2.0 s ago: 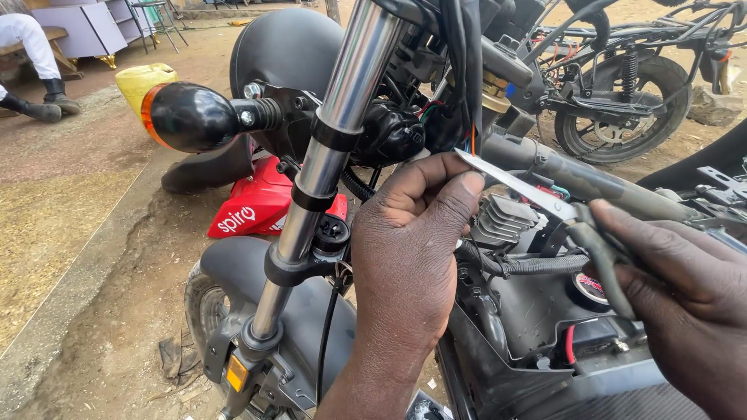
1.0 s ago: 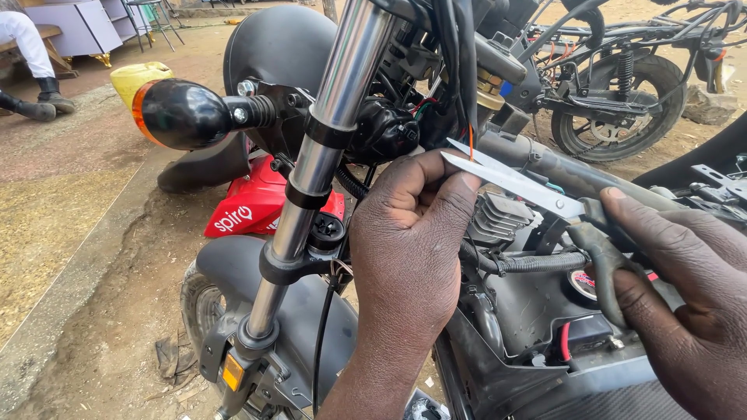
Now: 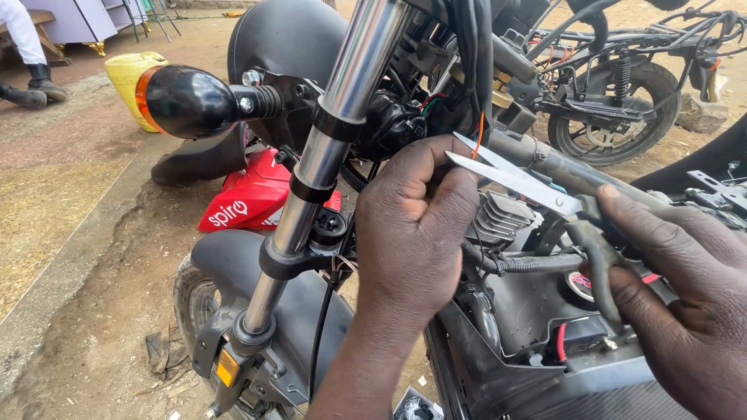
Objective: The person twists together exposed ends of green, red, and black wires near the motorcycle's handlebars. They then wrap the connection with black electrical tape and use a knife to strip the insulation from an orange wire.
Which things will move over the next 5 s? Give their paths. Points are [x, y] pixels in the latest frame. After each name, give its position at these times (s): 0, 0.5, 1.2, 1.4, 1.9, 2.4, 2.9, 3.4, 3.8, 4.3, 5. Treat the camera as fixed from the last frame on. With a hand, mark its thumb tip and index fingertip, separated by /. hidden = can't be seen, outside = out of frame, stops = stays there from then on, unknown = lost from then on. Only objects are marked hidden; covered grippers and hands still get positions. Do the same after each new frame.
grey-handled scissors: [572, 210] [580, 204] [558, 222] [578, 208] [553, 219] [532, 235] [569, 203] [538, 228] [525, 231] [646, 230] [596, 210]
thin orange wire: [480, 132] [487, 131] [489, 132] [488, 130] [490, 129] [489, 137] [488, 130] [498, 132] [490, 135] [518, 134] [499, 133]
left hand: [459, 170]/[477, 157] [479, 175]/[490, 172] [479, 173]/[493, 175] [474, 174]/[488, 175] [477, 167]/[482, 181] [477, 168]/[486, 168] [478, 176]/[482, 184] [478, 170]/[484, 172] [475, 174]/[483, 170] [511, 167]/[516, 152] [511, 183]/[506, 163]
right hand: [615, 265]/[613, 194] [622, 247]/[622, 190] [559, 291]/[573, 205] [597, 249]/[615, 189] [550, 272]/[570, 205] [557, 303]/[519, 274] [575, 245]/[603, 182] [543, 294]/[538, 224] [557, 296]/[525, 288] [679, 306]/[665, 217] [597, 251]/[626, 187]

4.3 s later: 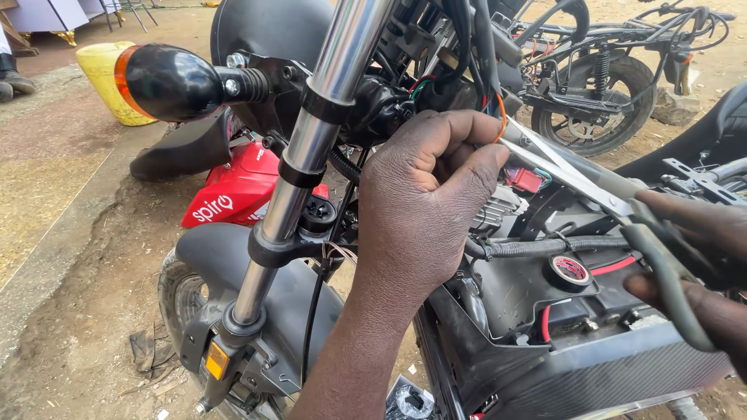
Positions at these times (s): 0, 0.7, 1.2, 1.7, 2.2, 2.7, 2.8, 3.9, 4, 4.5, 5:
grey-handled scissors: [624, 213] [577, 195] [546, 200] [569, 192] [531, 212] [564, 188] [560, 189] [599, 191] [598, 192] [550, 160] [610, 154]
thin orange wire: [503, 118] [485, 117] [476, 104] [487, 114] [488, 121] [489, 113] stops
left hand: [496, 151]/[502, 136] [497, 167]/[492, 148] [494, 150]/[478, 153] [482, 152]/[488, 147] [483, 150]/[488, 137] [480, 151]/[493, 144] [481, 150]/[494, 145] [469, 147]/[484, 139] [471, 150]/[488, 140] [477, 141]/[495, 141] [475, 149]/[490, 140]
right hand: [655, 285]/[642, 201] [579, 234]/[606, 172] [540, 260]/[551, 189] [577, 238]/[599, 170] [534, 279]/[522, 215] [559, 224]/[603, 162] [546, 226]/[589, 168] [582, 214]/[639, 175] [579, 213]/[644, 175] [553, 179]/[585, 138] [563, 198]/[607, 142]

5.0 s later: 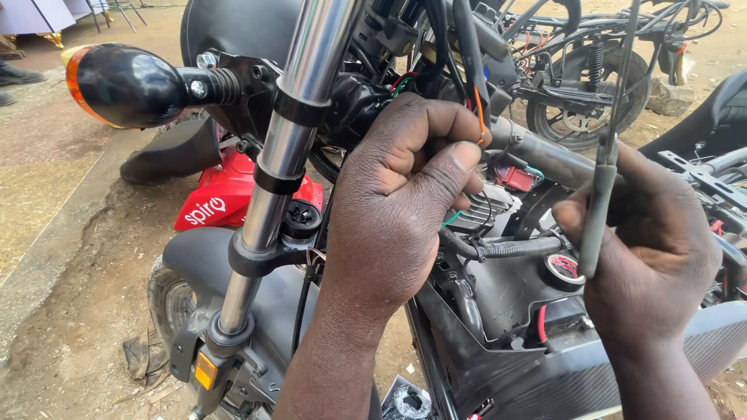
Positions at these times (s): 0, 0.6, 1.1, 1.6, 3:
grey-handled scissors: [608, 152] [565, 200] [588, 186] [596, 184] outside
thin orange wire: [481, 115] [471, 115] [469, 114] [478, 113] [470, 126]
left hand: [464, 151]/[480, 141] [481, 156]/[474, 146] [481, 163]/[471, 149] [495, 165]/[483, 152] [422, 170]/[430, 169]
right hand: [559, 199]/[604, 139] [552, 256]/[586, 179] [583, 232]/[631, 164] [598, 220]/[645, 161] [717, 287]/outside

